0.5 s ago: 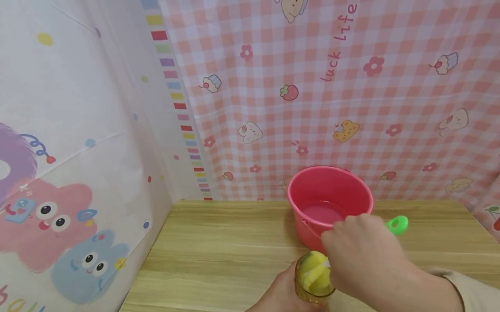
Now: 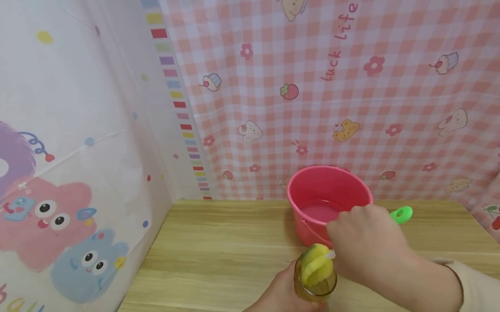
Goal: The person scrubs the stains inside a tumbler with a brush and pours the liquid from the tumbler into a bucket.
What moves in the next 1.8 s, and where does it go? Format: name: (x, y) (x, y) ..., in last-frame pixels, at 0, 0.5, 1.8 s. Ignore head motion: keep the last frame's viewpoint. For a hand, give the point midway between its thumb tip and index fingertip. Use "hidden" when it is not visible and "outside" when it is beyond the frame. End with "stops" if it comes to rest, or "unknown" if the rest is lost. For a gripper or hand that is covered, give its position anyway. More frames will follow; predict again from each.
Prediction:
yellow sponge brush with green handle: (328, 257) (344, 257) (369, 264)
right hand: (343, 244) (363, 245) (402, 259)

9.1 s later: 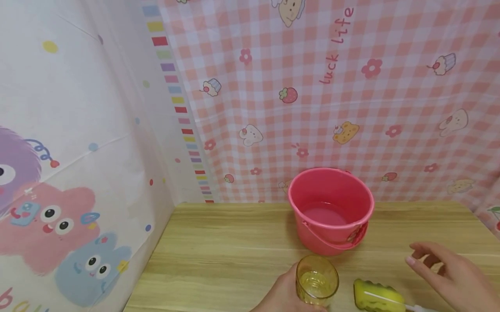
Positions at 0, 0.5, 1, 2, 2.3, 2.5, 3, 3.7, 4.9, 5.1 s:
amber glass tumbler: (317, 282) (317, 281) (317, 281) (316, 281) (317, 281) (317, 281) (317, 281) (315, 279) (300, 268) (299, 267)
left hand: (320, 279) (320, 280) (320, 280) (320, 281) (319, 280) (319, 279) (320, 279) (319, 279) (305, 267) (304, 265)
right hand: (399, 245) (388, 233) (377, 219) (361, 203) stops

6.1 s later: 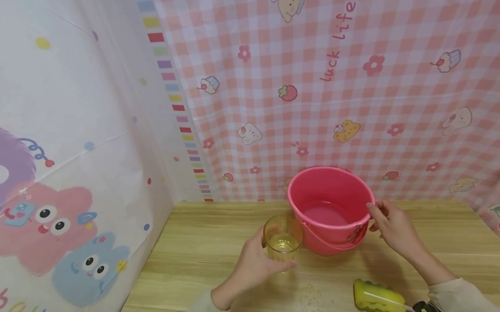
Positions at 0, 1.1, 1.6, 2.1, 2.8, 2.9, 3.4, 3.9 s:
amber glass tumbler: (283, 238) (275, 217) (273, 213) (274, 206) (276, 199) (277, 198) (280, 195) (282, 192)
left hand: (288, 240) (279, 220) (278, 216) (276, 209) (279, 202) (280, 202) (281, 199) (281, 194)

